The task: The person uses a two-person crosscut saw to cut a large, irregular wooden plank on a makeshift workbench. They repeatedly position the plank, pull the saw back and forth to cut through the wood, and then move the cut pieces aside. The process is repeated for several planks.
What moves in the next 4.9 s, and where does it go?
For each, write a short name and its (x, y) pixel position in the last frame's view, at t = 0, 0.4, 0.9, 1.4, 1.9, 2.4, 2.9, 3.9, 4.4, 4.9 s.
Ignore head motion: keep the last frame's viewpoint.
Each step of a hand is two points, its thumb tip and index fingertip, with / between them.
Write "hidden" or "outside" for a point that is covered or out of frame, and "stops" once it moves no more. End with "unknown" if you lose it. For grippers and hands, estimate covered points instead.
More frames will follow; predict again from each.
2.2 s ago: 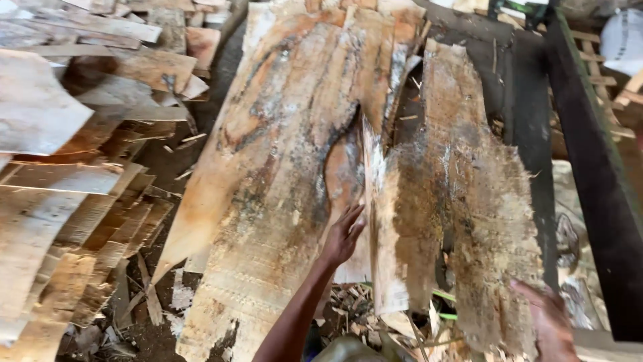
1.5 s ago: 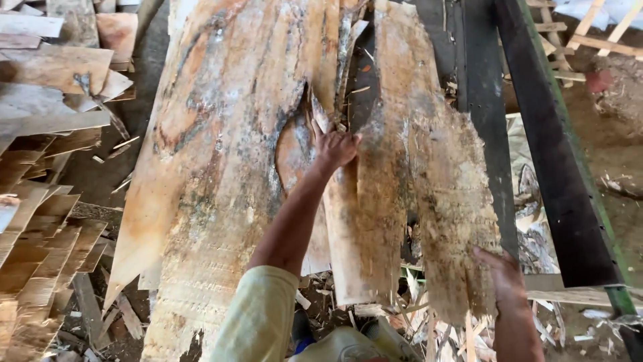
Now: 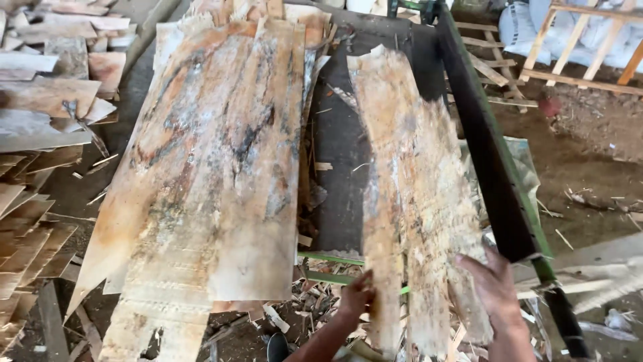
long thin wood veneer sheet: (414, 196) (427, 167) (396, 195) (389, 200) (388, 195) (405, 199) (406, 184) (409, 172) (397, 175) (394, 165)
green cutter blade arm with black handle: (492, 161) (492, 161) (492, 161) (492, 161) (492, 161) (492, 161) (492, 161) (482, 160) (460, 170) (445, 171)
left hand: (372, 288)/(370, 271) (427, 284)/(432, 266) (367, 284)/(372, 272) (359, 305)/(359, 293) (365, 300)/(364, 291) (368, 322)/(372, 314) (388, 286)/(384, 276) (390, 271)/(386, 264) (385, 271)/(383, 265) (382, 268)/(383, 260)
right hand: (457, 257)/(484, 229) (419, 252)/(416, 221) (435, 316)/(447, 309) (420, 321)/(425, 310) (445, 326)/(441, 321) (438, 316)/(434, 308) (488, 315)/(474, 303) (517, 324)/(514, 300) (497, 334)/(496, 310) (457, 337)/(465, 324)

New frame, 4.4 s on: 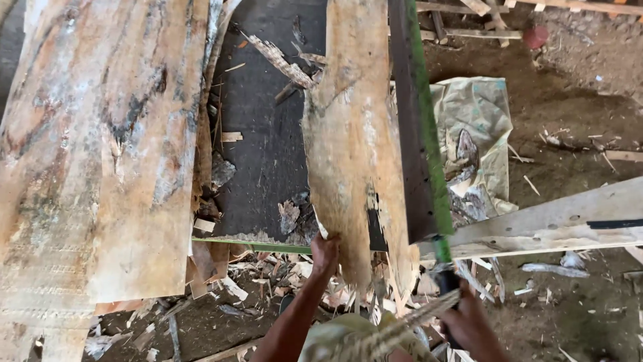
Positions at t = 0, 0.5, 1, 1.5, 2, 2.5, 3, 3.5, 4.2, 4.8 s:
long thin wood veneer sheet: (357, 136) (353, 124) (360, 110) (359, 112) (359, 114) (337, 132) (346, 134) (342, 138) (337, 120) (337, 117)
green cutter blade arm with black handle: (419, 131) (410, 131) (428, 129) (449, 132) (423, 141) (440, 145) (427, 122) stops
left hand: (339, 238)/(338, 231) (337, 234)/(339, 227) (343, 205)/(341, 199) (342, 204)/(341, 200) (336, 205)/(335, 206) (302, 244)/(301, 239) (352, 232)/(350, 208) (367, 235)/(364, 210) (368, 204)/(351, 183) (354, 173)/(350, 159)
right hand: (436, 303)/(441, 279) (406, 300)/(417, 287) (430, 289)/(440, 271) (456, 289)/(460, 266) (415, 291)/(423, 278) (448, 290)/(444, 273) (393, 250)/(426, 240) (387, 289)/(389, 283) (394, 323)/(399, 307) (387, 314)/(382, 303)

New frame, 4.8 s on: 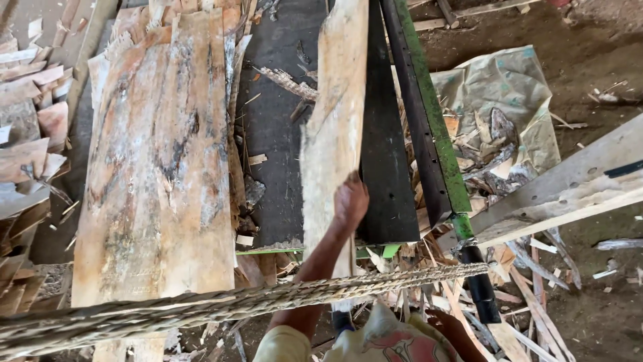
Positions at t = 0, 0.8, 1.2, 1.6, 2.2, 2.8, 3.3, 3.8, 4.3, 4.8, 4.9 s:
long thin wood veneer sheet: (334, 136) (357, 150) (361, 153) (350, 141) (342, 137) (341, 146) (329, 129) (260, 163) (245, 168) (243, 184) (239, 179)
green cutter blade arm with black handle: (424, 121) (424, 121) (423, 125) (412, 126) (416, 124) (414, 135) (414, 137) (422, 144) stops
left hand: (361, 184)/(354, 171) (336, 211)/(332, 197) (346, 215)/(339, 198) (338, 203)/(335, 185) (339, 199)/(332, 184) (343, 181)/(342, 186) (340, 172)/(341, 170) (303, 198)/(307, 196) (290, 191)/(295, 190) (259, 204)/(264, 201) (263, 201)/(270, 203)
right hand: (432, 320)/(425, 309) (477, 278)/(461, 275) (458, 283)/(459, 255) (441, 283)/(448, 258) (447, 277)/(456, 250) (442, 283)/(452, 266) (436, 278)/(443, 268) (441, 276)/(452, 264) (441, 281)/(453, 269) stops

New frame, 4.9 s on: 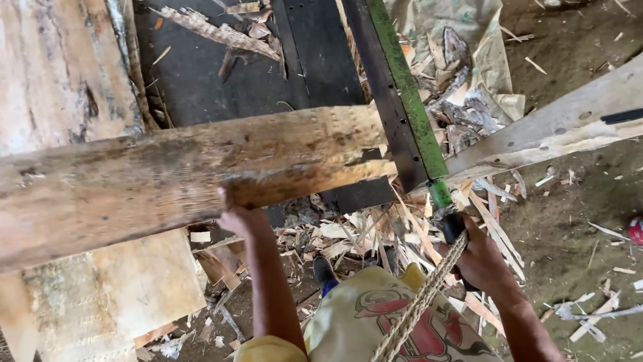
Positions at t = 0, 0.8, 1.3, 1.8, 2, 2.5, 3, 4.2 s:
long thin wood veneer sheet: (181, 179) (211, 176) (205, 180) (200, 181) (193, 190) (193, 190) (193, 190) (146, 123)
green cutter blade arm with black handle: (395, 90) (382, 85) (382, 89) (383, 88) (386, 87) (406, 77) (372, 89) (385, 62)
left hand: (221, 190)/(230, 190) (276, 167)/(283, 166) (272, 169)/(282, 172) (294, 179)/(289, 181) (332, 196)/(338, 196) (539, 311)/(563, 260) (441, 275)/(444, 249) (169, 159)/(162, 161)
right hand: (439, 244)/(447, 219) (436, 232)/(441, 213) (433, 232)/(443, 213) (433, 228)/(440, 214) (436, 229)/(442, 214) (447, 238)/(448, 225) (435, 255)/(438, 225) (428, 229)/(432, 214)

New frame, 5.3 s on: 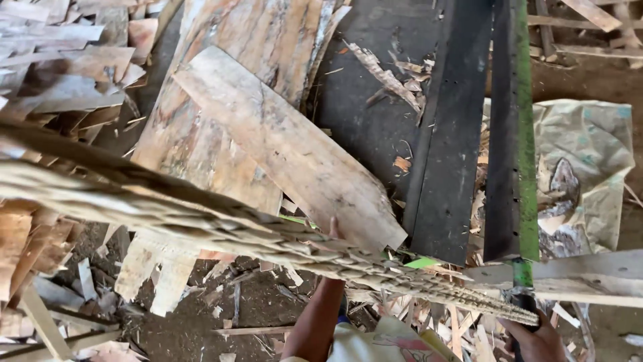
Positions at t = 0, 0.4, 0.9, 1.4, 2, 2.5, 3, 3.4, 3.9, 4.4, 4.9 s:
long thin wood veneer sheet: (286, 151) (293, 154) (419, 128) (445, 152) (449, 128) (447, 132) (448, 134) (442, 131) (435, 136) (439, 132) (441, 124)
green cutter blade arm with black handle: (512, 146) (510, 143) (512, 158) (516, 152) (502, 148) (501, 154) (497, 161) (490, 159) (490, 150) (500, 154) (489, 144)
left hand: (315, 212)/(307, 212) (331, 216)/(323, 210) (366, 226)/(363, 215) (392, 223)/(390, 202) (402, 189)/(402, 168) (402, 186)/(398, 167) (404, 187)/(397, 169) (406, 187)/(401, 170) (405, 194)/(404, 175) (403, 189)/(400, 173) (401, 193)/(399, 186)
right hand: (503, 317)/(506, 314) (496, 313)/(503, 311) (491, 322)/(502, 313) (499, 317)/(516, 300) (495, 317)/(511, 294) (499, 320)/(514, 295) (495, 316)/(508, 292) (467, 315)/(483, 301) (482, 317)/(496, 303) (497, 320)/(509, 307) (486, 317)/(498, 310)

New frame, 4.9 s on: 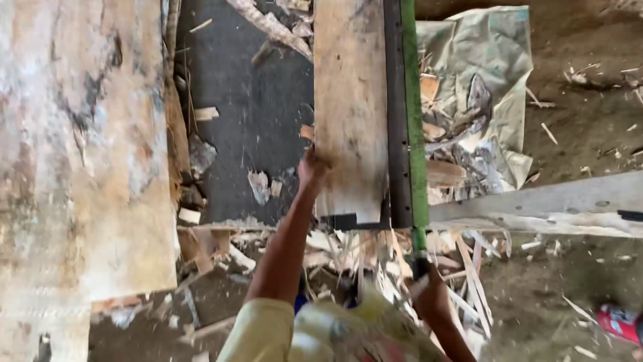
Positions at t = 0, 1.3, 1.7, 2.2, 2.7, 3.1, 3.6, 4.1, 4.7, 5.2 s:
long thin wood veneer sheet: (351, 101) (280, 122) (284, 135) (286, 135) (223, 129) (214, 164) (216, 150) (215, 156) (213, 165) (215, 174)
green cutter blade arm with black handle: (405, 116) (451, 157) (451, 157) (451, 157) (448, 139) (424, 135) (421, 133) (455, 131) (413, 135) (439, 138)
left hand: (328, 172)/(325, 164) (309, 205)/(309, 197) (307, 219)/(310, 214) (284, 175)/(289, 169) (313, 180)/(302, 170) (308, 180)/(300, 176) (297, 173)/(294, 174) (300, 180)/(294, 178) (297, 184)/(295, 182) (287, 210)/(289, 207)
right hand: (419, 292)/(429, 280) (395, 273)/(383, 255) (386, 267)/(392, 268) (402, 269)/(402, 260) (467, 306)/(458, 261) (437, 286)/(440, 265) (430, 280)/(442, 265) (486, 285)/(481, 263) (420, 288)/(431, 275) (443, 286)/(452, 277)

